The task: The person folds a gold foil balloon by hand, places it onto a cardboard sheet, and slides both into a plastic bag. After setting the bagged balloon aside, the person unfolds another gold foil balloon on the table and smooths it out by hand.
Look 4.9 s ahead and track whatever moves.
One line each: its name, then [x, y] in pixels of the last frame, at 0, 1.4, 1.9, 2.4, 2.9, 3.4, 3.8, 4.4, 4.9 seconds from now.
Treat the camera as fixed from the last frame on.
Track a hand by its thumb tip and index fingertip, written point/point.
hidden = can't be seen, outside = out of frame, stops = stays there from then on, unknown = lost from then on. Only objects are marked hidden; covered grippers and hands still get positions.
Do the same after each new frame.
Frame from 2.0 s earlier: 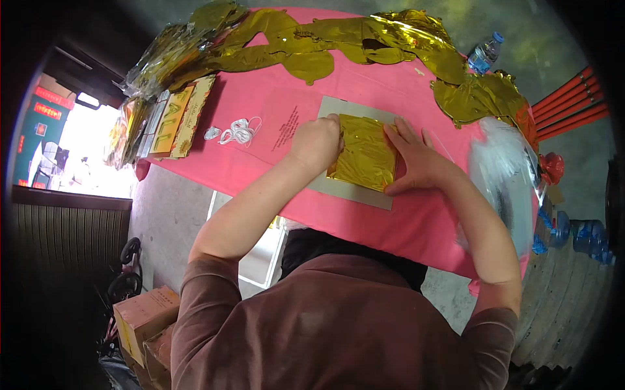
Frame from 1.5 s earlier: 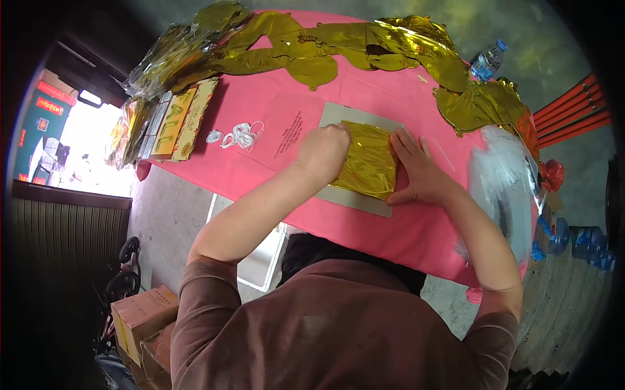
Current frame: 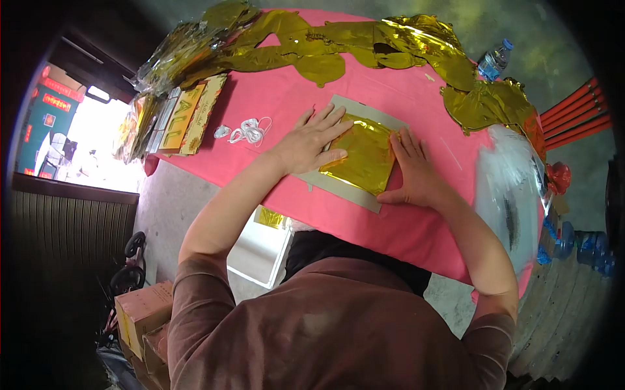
folded gold foil balloon on cardboard sheet: [358, 154] [372, 165] [358, 162] [367, 165] [374, 168] [366, 162] [349, 150] [348, 150] [329, 162]
clear plastic bag with printed warning: [299, 125] [325, 142] [314, 142] [324, 147] [334, 148] [335, 148] [332, 144] [339, 146] [329, 156]
left hand: [344, 156]/[350, 121] [365, 190]/[370, 135] [354, 180]/[355, 133] [358, 187]/[361, 141] [367, 187]/[367, 141] unknown
right hand: [381, 200]/[396, 133] [387, 212]/[402, 145] unknown

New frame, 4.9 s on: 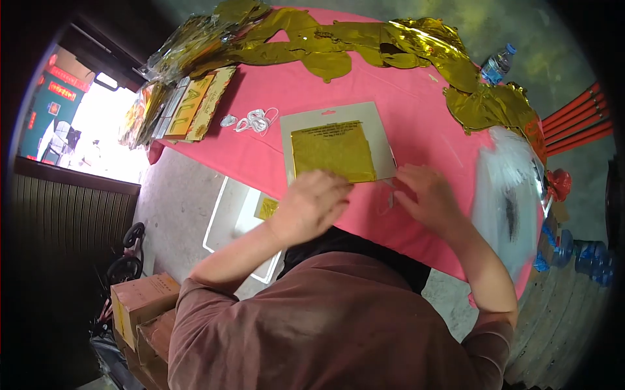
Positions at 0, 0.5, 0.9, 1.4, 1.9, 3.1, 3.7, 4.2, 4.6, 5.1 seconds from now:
folded gold foil balloon on cardboard sheet: [333, 152] [329, 152] [327, 146] [336, 143] [349, 134] [375, 140] [374, 152] stops
clear plastic bag with printed warning: [333, 146] [331, 146] [329, 140] [338, 138] [351, 131] [375, 136] [373, 146] stops
left hand: [340, 204]/[346, 185] [357, 227]/[359, 202] [354, 226]/[358, 202] [361, 202]/[365, 187] [363, 165]/[366, 155] [404, 162]/[404, 158] [401, 159]/[405, 151] [402, 158]/[412, 150] [391, 167]/[400, 156] [369, 176]/[384, 151]
right hand: [400, 194]/[399, 171] [370, 181]/[376, 178] [373, 176]/[376, 177] [407, 202]/[412, 202] [522, 204]/[524, 201] [426, 188]/[428, 192] [425, 174]/[434, 177] [418, 186]/[421, 181] [395, 190]/[397, 184] [384, 195]/[384, 189]

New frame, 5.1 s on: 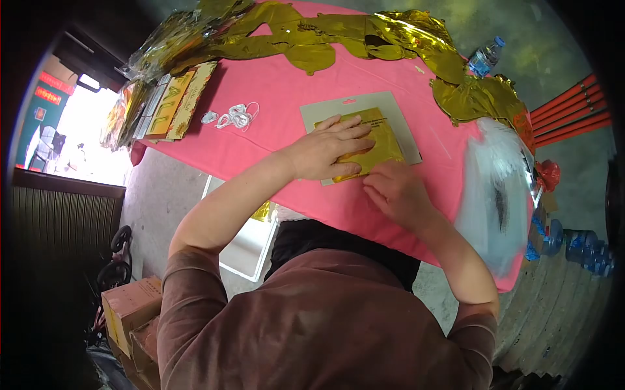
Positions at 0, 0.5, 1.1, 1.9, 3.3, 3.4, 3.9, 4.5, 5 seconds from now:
folded gold foil balloon on cardboard sheet: [361, 143] [360, 144] [361, 144] [359, 137] [355, 138] [354, 138] [354, 139] [352, 136] [347, 133]
clear plastic bag with printed warning: [361, 137] [361, 139] [361, 140] [359, 132] [356, 133] [355, 133] [357, 133] [352, 131] [349, 127]
left hand: [355, 170]/[370, 144] [339, 177]/[356, 151] [339, 183]/[358, 153] [328, 197]/[332, 181] [322, 168]/[315, 169] [320, 168]/[314, 164] [304, 164]/[306, 154] [328, 200]/[334, 164] [328, 179]/[330, 157]
right hand: [371, 189]/[371, 182] [353, 198]/[348, 189] [360, 205]/[356, 199] [433, 188]/[429, 178] [407, 151]/[410, 151] [405, 151]/[408, 150] [425, 146]/[423, 138] [387, 156]/[384, 145] [392, 121]/[399, 130]

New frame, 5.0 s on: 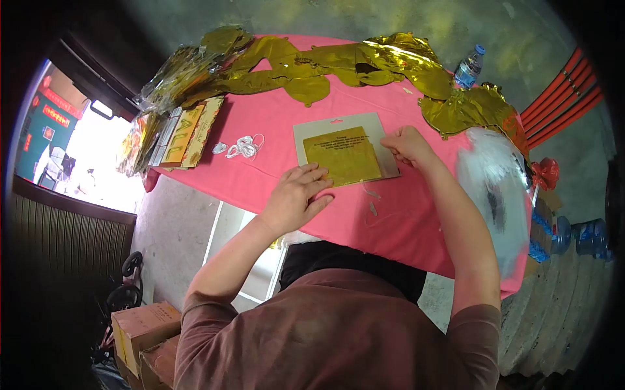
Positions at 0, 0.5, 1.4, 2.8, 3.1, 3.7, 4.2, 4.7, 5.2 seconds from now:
folded gold foil balloon on cardboard sheet: [342, 157] [343, 162] [217, 180] [261, 232] stops
clear plastic bag with printed warning: [344, 151] [345, 157] [218, 170] [256, 228] [256, 228] hidden hidden hidden hidden
gold foil letter A balloon: [280, 71] [280, 71] [280, 71] [280, 71] [277, 67] [277, 67] [278, 68] [278, 66] [241, 42]
left hand: [328, 199]/[328, 180] [335, 126]/[323, 122] [205, 213]/[208, 193] [272, 140]/[272, 145] [313, 105]/[309, 100] [307, 97]/[304, 95] [306, 92]/[305, 89] [305, 91]/[297, 90] [226, 11]/[222, 9]
right hand: [384, 143]/[391, 150] [387, 140]/[393, 144] [315, 207]/[312, 212] [341, 171]/[335, 150] [335, 158]/[335, 136] [331, 113]/[331, 102] [329, 112]/[328, 101] [326, 107]/[326, 89] [306, 106]/[310, 88]

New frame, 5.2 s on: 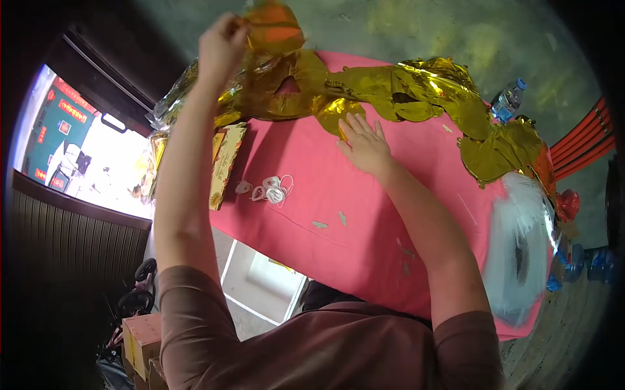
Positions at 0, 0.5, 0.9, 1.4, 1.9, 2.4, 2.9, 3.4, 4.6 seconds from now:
gold foil letter A balloon: [266, 63] [215, 49] [363, 151] [399, 218] [386, 211] [392, 216] stops
gold foil letter T balloon: [375, 87] [375, 87] [375, 87] [375, 87] [383, 81] [386, 66] [385, 84] stops
left hand: [248, 27]/[242, 24] outside [473, 246]/[473, 238] [366, 239]/[364, 199] [396, 108]/[393, 94] [374, 75]/[379, 81] [382, 113]/[389, 101] [407, 116]/[403, 112] [391, 106]/[375, 102]
right hand: [340, 142]/[344, 121] [344, 137]/[353, 115] [426, 143]/[413, 140] [447, 203]/[440, 175] [395, 196]/[402, 167] [396, 196]/[402, 168] [396, 196]/[402, 168] [437, 139]/[447, 127] [417, 142]/[428, 125]

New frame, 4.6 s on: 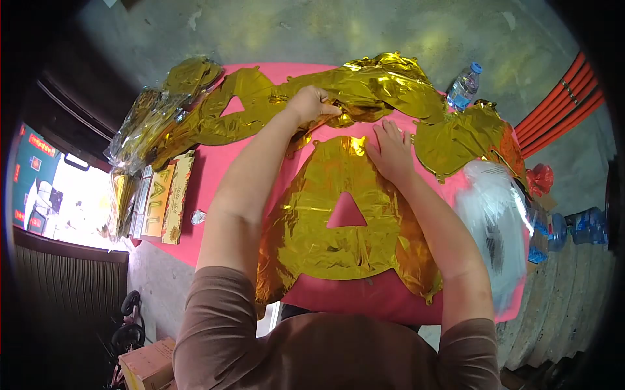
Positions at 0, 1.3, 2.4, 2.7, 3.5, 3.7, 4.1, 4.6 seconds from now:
gold foil letter T balloon: [330, 91] [190, 91] [347, 232] [348, 228] [365, 209] [368, 212] [360, 183] [349, 199]
left hand: [336, 112]/[320, 110] [186, 35]/[179, 33] [390, 324]/[406, 288] [314, 227]/[313, 195] [331, 148]/[320, 136] [344, 156]/[330, 148] [331, 131]/[322, 124] [314, 219]/[310, 191]
right hand: [367, 145]/[377, 126] [379, 110]/[367, 111] [369, 181]/[351, 156] [387, 186]/[372, 169] [348, 228]/[362, 189] [352, 234]/[365, 195] [343, 230]/[345, 194] [331, 242]/[334, 205]

